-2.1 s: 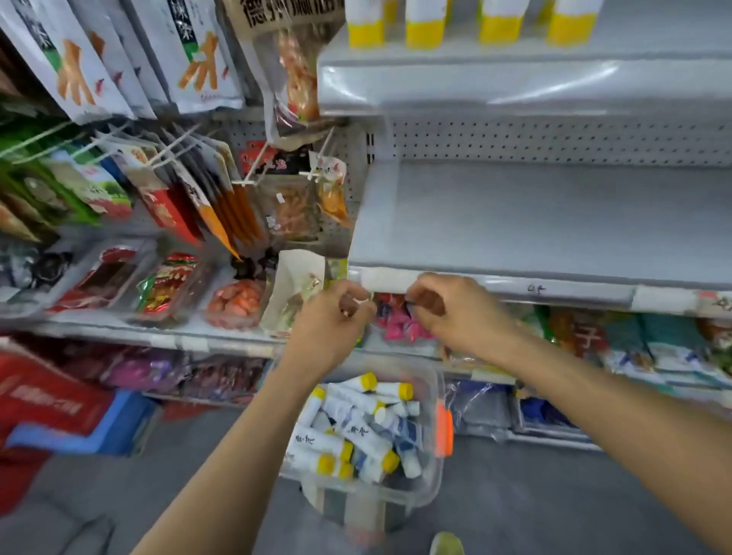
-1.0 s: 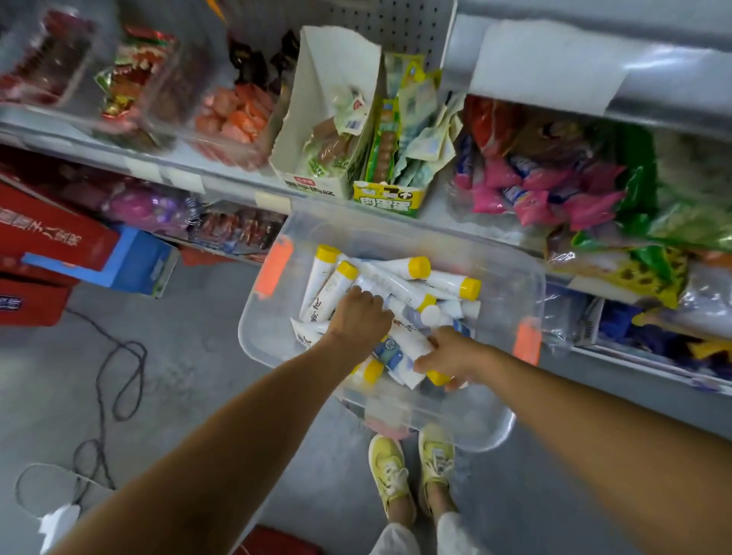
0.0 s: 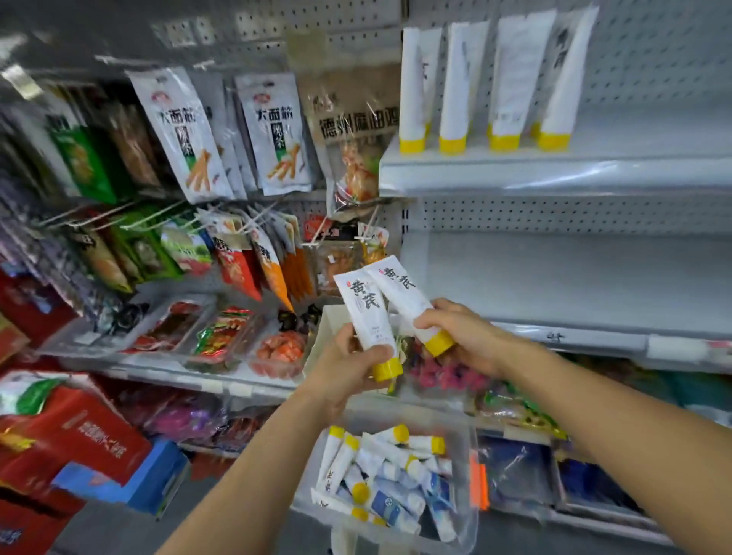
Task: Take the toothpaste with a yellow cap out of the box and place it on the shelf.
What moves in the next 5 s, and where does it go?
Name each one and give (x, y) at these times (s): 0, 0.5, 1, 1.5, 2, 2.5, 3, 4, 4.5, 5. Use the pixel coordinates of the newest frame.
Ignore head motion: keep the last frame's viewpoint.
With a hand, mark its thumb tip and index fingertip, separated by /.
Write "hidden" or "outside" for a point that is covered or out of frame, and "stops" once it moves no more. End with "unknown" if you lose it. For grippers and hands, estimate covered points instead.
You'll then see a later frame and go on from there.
white toothpaste tube with yellow cap: (407, 301) (519, 161) (639, 65) (603, 79) stops
white toothpaste tube with yellow cap: (368, 323) (461, 185) (533, 89) (533, 92) (530, 98) (558, 86) (628, 75) (619, 84) stops
left hand: (391, 353)/(382, 330) (494, 218)/(466, 187) (571, 120)/(527, 100) (570, 120)/(528, 100) (574, 110)/(531, 103) (598, 101)/(559, 102) (576, 140)/(564, 132) (469, 274)/(463, 269) (372, 432)/(368, 430) (366, 495)/(339, 476)
right hand: (410, 329)/(412, 322) (514, 204)/(510, 175) (614, 107)/(643, 73) (585, 115)/(613, 84) (621, 103)/(629, 82) (558, 153)/(570, 130) (609, 126)/(619, 108) (529, 258)/(523, 243) (420, 441)/(416, 436) (402, 466)/(401, 450)

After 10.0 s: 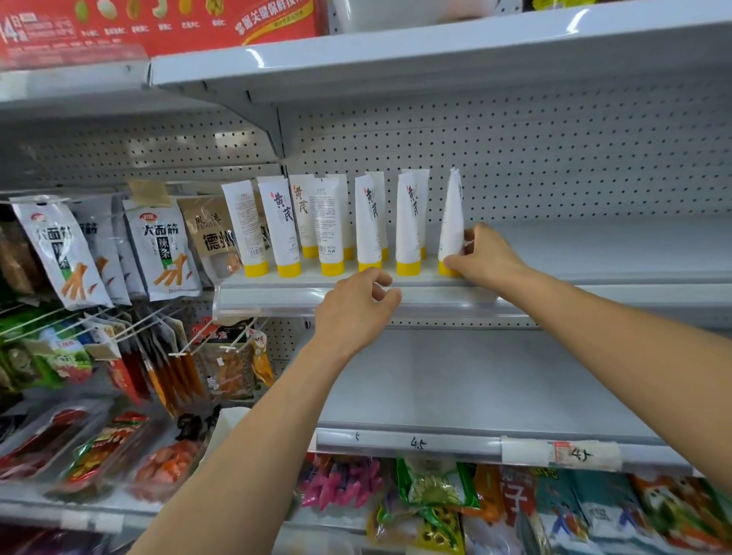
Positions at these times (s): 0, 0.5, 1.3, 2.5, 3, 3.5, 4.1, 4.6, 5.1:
white toothpaste tube with yellow cap: hidden hidden outside (264, 543) (283, 408) (445, 250) (495, 215) (485, 210) (490, 196)
white toothpaste tube with yellow cap: hidden hidden outside outside (207, 429) (341, 285) (427, 235) (432, 236) (451, 244)
left hand: (397, 288)/(392, 280) (317, 372)/(319, 364) outside (197, 550)/outside (241, 460)/(235, 433) (379, 313)/(350, 293) (459, 260)/(423, 244) (463, 260)/(429, 242) (471, 255)/(447, 249)
right hand: (449, 262)/(462, 242) (351, 365)/(350, 352) outside (266, 529)/outside (268, 451)/(279, 414) (420, 292)/(425, 262) (483, 245)/(493, 220) (476, 236)/(492, 215) (473, 292)/(467, 266)

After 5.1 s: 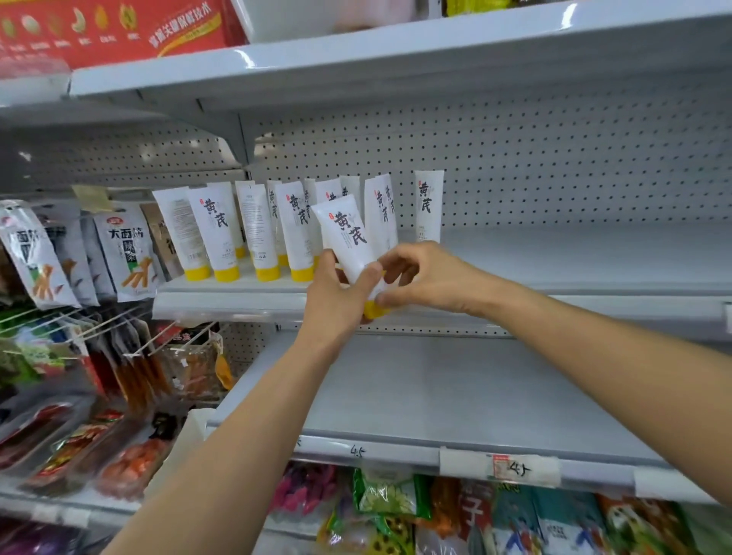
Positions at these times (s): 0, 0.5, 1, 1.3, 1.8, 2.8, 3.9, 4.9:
white toothpaste tube with yellow cap: (350, 252) (413, 217) (425, 228) (426, 227) (425, 215) stops
white toothpaste tube with yellow cap: hidden hidden hidden hidden hidden outside (196, 542) (474, 314)
white toothpaste tube with yellow cap: hidden hidden hidden hidden hidden hidden outside (414, 328)
left hand: (375, 262)/(357, 256) (378, 268)/(371, 260) (377, 284)/(372, 275) (382, 289)/(376, 280) (296, 386)/(293, 378) outside (156, 550)/outside (445, 338)/(400, 327)
right hand: (374, 300)/(376, 273) (400, 256)/(411, 241) (414, 263)/(421, 245) (415, 266)/(426, 248) (310, 385)/(309, 367) outside (208, 533)/outside (471, 353)/(461, 340)

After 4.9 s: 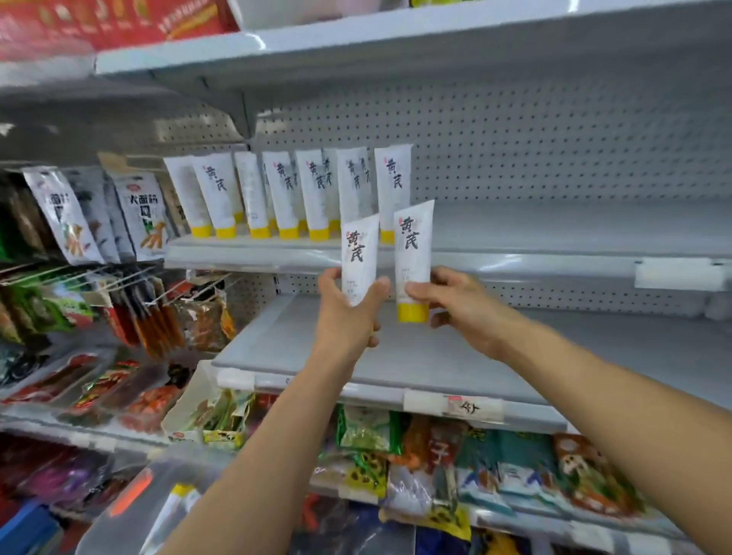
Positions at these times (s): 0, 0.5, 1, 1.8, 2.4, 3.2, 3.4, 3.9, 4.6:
white toothpaste tube with yellow cap: (413, 260) (457, 181) (442, 188) stops
white toothpaste tube with yellow cap: (359, 266) (383, 211) (380, 205) (397, 200) (470, 174) (482, 187) (482, 181) stops
left hand: (383, 275)/(353, 268) (401, 229)/(375, 209) (397, 220)/(371, 200) (416, 207)/(389, 198) (426, 222)/(421, 208) (428, 229)/(424, 218) (430, 230)/(426, 221) (377, 324)/(371, 316) (135, 498)/(140, 493)
right hand: (406, 289)/(403, 282) (446, 211)/(452, 195) (430, 215)/(440, 197) (414, 255)/(415, 230) (454, 212)/(466, 194) (469, 221)/(480, 208) (483, 218)/(493, 200) (401, 314)/(393, 302) (196, 480)/(199, 481)

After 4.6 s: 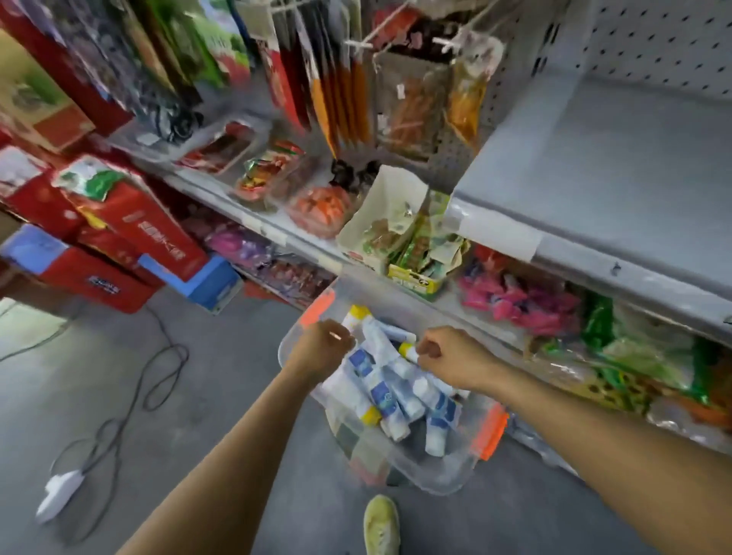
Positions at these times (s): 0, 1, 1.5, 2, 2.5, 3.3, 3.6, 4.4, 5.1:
white toothpaste tube with yellow cap: hidden (381, 335) (452, 363) outside hidden hidden hidden hidden hidden
white toothpaste tube with yellow cap: (349, 395) (354, 404) (404, 387) outside hidden hidden hidden hidden hidden
left hand: (343, 349)/(348, 345) (340, 383)/(349, 372) (388, 385)/(380, 379) outside unknown
right hand: (418, 357)/(419, 356) (389, 344)/(398, 341) (474, 361)/(479, 360) outside unknown

